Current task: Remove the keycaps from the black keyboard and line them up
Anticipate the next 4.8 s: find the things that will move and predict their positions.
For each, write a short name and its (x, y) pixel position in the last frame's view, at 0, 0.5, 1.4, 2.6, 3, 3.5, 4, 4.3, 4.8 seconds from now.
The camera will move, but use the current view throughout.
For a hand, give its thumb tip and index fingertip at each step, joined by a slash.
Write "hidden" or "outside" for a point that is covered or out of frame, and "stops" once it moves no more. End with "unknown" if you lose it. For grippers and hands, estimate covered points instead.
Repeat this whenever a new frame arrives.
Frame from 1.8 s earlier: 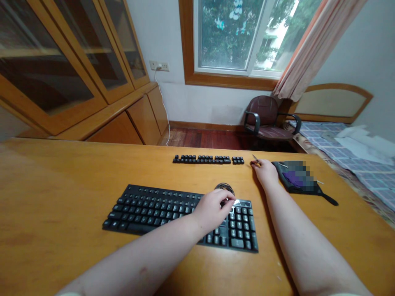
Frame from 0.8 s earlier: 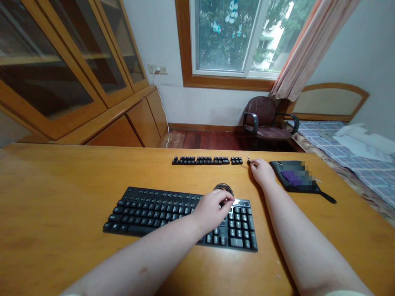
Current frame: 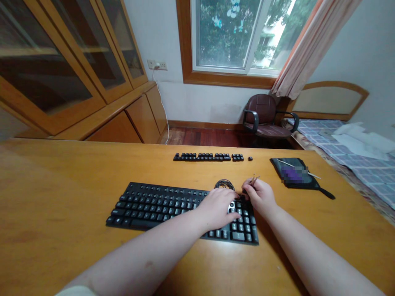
wire keycap puller: (249, 185) (235, 207) (245, 192) (250, 193) (249, 199) (247, 193) (240, 191) (262, 157) (257, 159)
black keycap: hidden hidden hidden (228, 192) (227, 190) (224, 187) (233, 186) (257, 159) (255, 159)
left hand: (239, 218)/(240, 199) (236, 217)/(240, 205) (238, 212)/(240, 206) (232, 196)/(235, 190) (231, 190)/(230, 188) (228, 185)/(227, 185) (230, 190)/(229, 185) (234, 196)/(236, 194) (235, 196)/(237, 197)
right hand: (245, 184)/(245, 191) (233, 220)/(232, 216) (240, 194)/(237, 201) (239, 196)/(234, 194) (238, 201)/(232, 195) (244, 193)/(236, 186) (238, 191)/(234, 185) (257, 161)/(257, 159) (256, 160)/(255, 158)

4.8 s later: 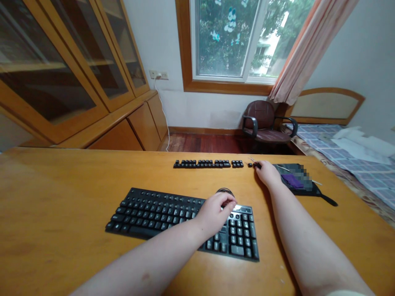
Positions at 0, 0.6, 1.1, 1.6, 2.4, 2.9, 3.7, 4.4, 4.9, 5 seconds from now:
wire keycap puller: (257, 165) (257, 166) (257, 165) (256, 164) (255, 165) (260, 163) (257, 165) (257, 165) (275, 159) (261, 184)
left hand: (235, 204)/(237, 206) (234, 204)/(238, 206) (234, 204)/(237, 206) (234, 204)/(237, 207) (234, 205)/(238, 207) (234, 206)/(237, 208) (235, 205)/(238, 208) (234, 206)/(238, 208) (245, 232)/(246, 209) (245, 236)/(246, 208)
right hand: (256, 167)/(255, 164) (257, 168)/(254, 163) (256, 167)/(255, 163) (255, 166)/(253, 162) (253, 167)/(252, 162) (258, 166)/(257, 162) (256, 166)/(254, 164) (254, 166)/(254, 163) (273, 162)/(265, 159) (259, 182)/(256, 181)

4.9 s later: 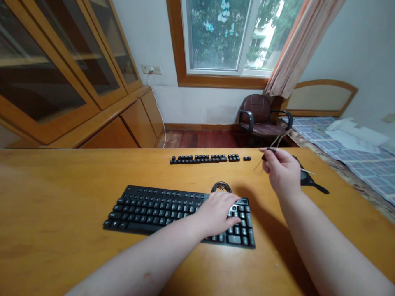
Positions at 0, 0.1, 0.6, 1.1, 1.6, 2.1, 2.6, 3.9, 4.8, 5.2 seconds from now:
wire keycap puller: (270, 151) (257, 176) (244, 194) (233, 217) (247, 193) (250, 195) (251, 192) (251, 201) (241, 202) (259, 165)
black keycap: hidden hidden hidden hidden hidden (231, 202) (230, 199) (226, 192) (233, 197) (254, 165)
left hand: (242, 223)/(243, 201) (242, 226)/(243, 200) (241, 224)/(237, 207) (236, 222)/(238, 214) (239, 218)/(238, 209) (234, 207)/(236, 199) (234, 203)/(235, 195) (228, 195)/(230, 190) (231, 201)/(232, 187) (233, 200)/(235, 194)
right hand: (267, 154)/(260, 152) (254, 174)/(252, 174) (240, 197)/(240, 202) (235, 222)/(236, 224) (242, 194)/(241, 205) (244, 198)/(239, 200) (246, 193)/(239, 196) (243, 202)/(236, 198) (235, 204)/(230, 193) (254, 167)/(253, 162)

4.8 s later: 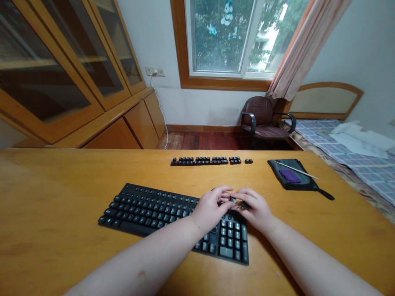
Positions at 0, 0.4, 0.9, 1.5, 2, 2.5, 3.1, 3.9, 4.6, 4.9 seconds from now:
black keyboard: (177, 220) (177, 220) (177, 220) (177, 220) (177, 220) (175, 219) (170, 221) (165, 221) stops
wire keycap puller: (241, 206) (260, 168) (260, 161) (257, 161) (257, 161) (255, 172) (252, 196) (246, 198) (237, 214) (242, 201)
black keycap: (233, 200) (255, 167) (256, 162) stops
left hand: (231, 204)/(233, 190) (233, 203)/(235, 198) (233, 203)/(237, 200) (233, 203)/(236, 203) (233, 204)/(237, 204) (243, 234)/(247, 209) (241, 223)/(243, 207) (237, 217)/(237, 201) (236, 216)/(239, 208) (238, 217)/(240, 208)
right hand: (235, 207)/(230, 196) (255, 169)/(255, 165) (257, 163)/(257, 161) (255, 162)/(255, 159) (254, 162)/(255, 159) unknown

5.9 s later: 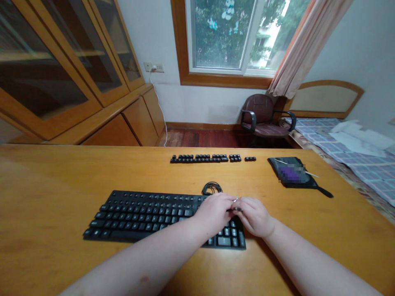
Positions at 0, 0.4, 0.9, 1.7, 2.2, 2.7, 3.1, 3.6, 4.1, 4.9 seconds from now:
wire keycap puller: (235, 206) (244, 202) (248, 194) (253, 193) (246, 199) (260, 172) (261, 159) stops
black keycap: hidden hidden (230, 202) (229, 195) (234, 196) (257, 174) (258, 161) stops
left hand: (236, 213)/(241, 210) (239, 215)/(240, 209) (236, 206)/(237, 202) (231, 198)/(234, 193) (232, 198)/(232, 191) (233, 200)/(233, 188) (233, 200)/(234, 189) (234, 200)/(235, 192) stops
right hand: (237, 212)/(231, 211) (242, 207)/(235, 209) (246, 196)/(239, 198) (247, 195)/(242, 192) (236, 199)/(234, 193) (258, 175)/(259, 173) (260, 162)/(261, 158) stops

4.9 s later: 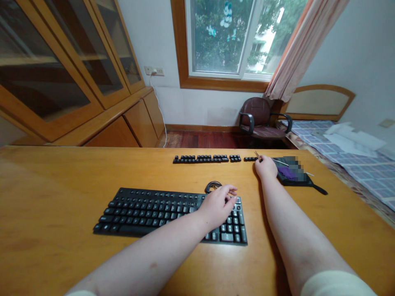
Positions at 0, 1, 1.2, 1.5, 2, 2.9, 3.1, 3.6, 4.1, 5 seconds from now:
wire keycap puller: (259, 159) (266, 177) (257, 189) (254, 193) (242, 194) (244, 201) (243, 201) (241, 204) (250, 197) (247, 204)
left hand: (235, 198)/(237, 192) (242, 216)/(243, 201) (244, 224)/(242, 207) (244, 226)/(241, 202) (244, 230)/(240, 202) (244, 226)/(242, 206) (244, 223)/(242, 206) (244, 223)/(247, 210) (243, 227)/(244, 213) (244, 226)/(243, 211)
right hand: (259, 160)/(259, 157) (276, 172)/(260, 174) (260, 185)/(252, 189) (258, 188)/(248, 196) (240, 187)/(240, 198) (241, 202)/(238, 210) (239, 203)/(237, 211) (238, 207)/(236, 212) (250, 190)/(246, 199) (244, 206)/(241, 213)

